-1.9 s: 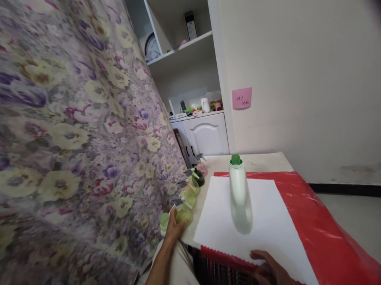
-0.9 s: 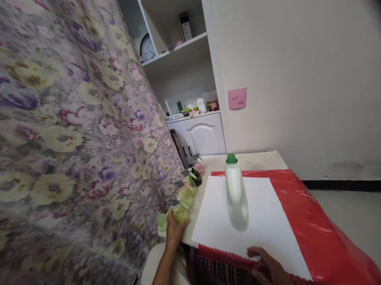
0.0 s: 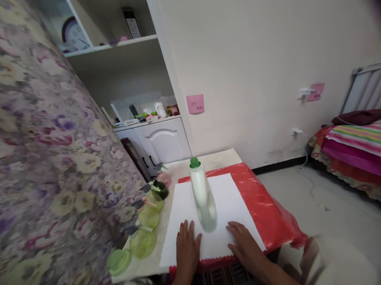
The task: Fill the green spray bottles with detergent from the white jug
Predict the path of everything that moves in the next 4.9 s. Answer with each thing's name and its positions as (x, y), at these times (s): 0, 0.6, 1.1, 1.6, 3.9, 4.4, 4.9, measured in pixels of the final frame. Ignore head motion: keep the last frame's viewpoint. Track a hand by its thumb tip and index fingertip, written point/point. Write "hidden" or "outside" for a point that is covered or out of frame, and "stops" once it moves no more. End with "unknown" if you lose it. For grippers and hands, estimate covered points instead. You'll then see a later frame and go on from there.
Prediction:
left hand: (198, 236)/(194, 224) (192, 248)/(189, 233) (198, 247)/(195, 231) (199, 246)/(195, 230) unknown
right hand: (233, 244)/(227, 228) (240, 250)/(233, 232) (246, 248)/(242, 231) (299, 229)/(291, 235) (285, 206)/(281, 205) unknown

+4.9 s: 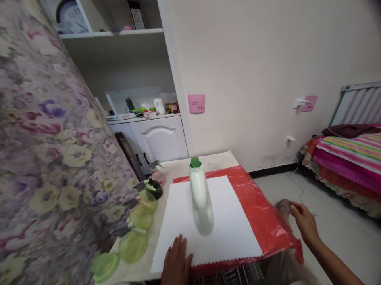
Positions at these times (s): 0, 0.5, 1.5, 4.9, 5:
left hand: (186, 253)/(186, 238) (189, 242)/(183, 227) (198, 253)/(191, 235) unknown
right hand: (290, 201)/(286, 200) (223, 232)/(221, 220) (225, 255)/(218, 239) unknown

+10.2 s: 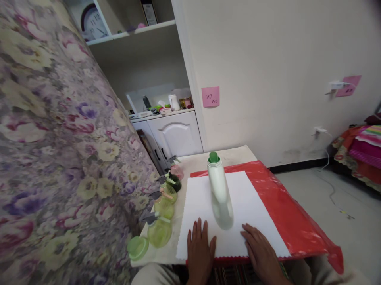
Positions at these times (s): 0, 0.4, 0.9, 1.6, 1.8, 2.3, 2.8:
left hand: (210, 237)/(207, 222) (210, 237)/(207, 222) (209, 240)/(207, 225) (213, 264)/(216, 238) (213, 267)/(217, 241) (218, 258)/(223, 243) (219, 256)/(222, 245)
right hand: (249, 245)/(241, 233) (249, 245)/(241, 233) (249, 244)/(242, 233) (243, 262)/(231, 249) (243, 263)/(231, 248) (236, 259)/(223, 247) (235, 259)/(223, 249)

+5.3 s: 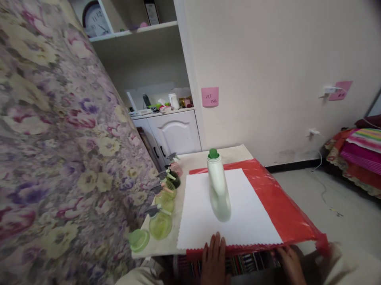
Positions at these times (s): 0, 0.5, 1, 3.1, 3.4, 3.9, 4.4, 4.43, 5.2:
left hand: (222, 272)/(224, 239) (226, 280)/(226, 243) (222, 273)/(224, 243) (206, 251)/(212, 231) (208, 253)/(213, 231) (207, 255)/(212, 231) (209, 256)/(212, 234) (209, 256)/(212, 234) (206, 258)/(212, 234)
right hand: (274, 243)/(275, 250) (269, 249)/(271, 254) (238, 265)/(234, 258) (233, 250)/(227, 244) stops

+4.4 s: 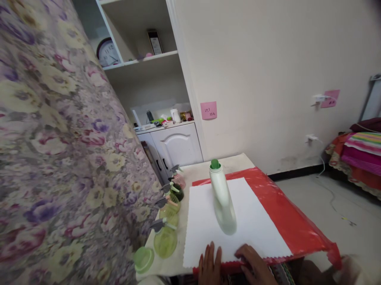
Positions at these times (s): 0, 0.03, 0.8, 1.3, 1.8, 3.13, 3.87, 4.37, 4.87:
left hand: (218, 274)/(220, 249) (218, 274)/(220, 249) (214, 277)/(219, 249) (220, 278)/(224, 253) (227, 271)/(234, 249) (224, 235)/(227, 248) (223, 239)/(223, 256) (224, 238)/(224, 253) (224, 237)/(226, 250)
right hand: (244, 265)/(236, 258) (244, 265)/(236, 258) (243, 265)/(236, 259) (243, 265)/(236, 259) (243, 265)/(235, 257) (224, 236)/(227, 250) (221, 238)/(217, 256) (223, 237)/(217, 252) (222, 237)/(224, 255)

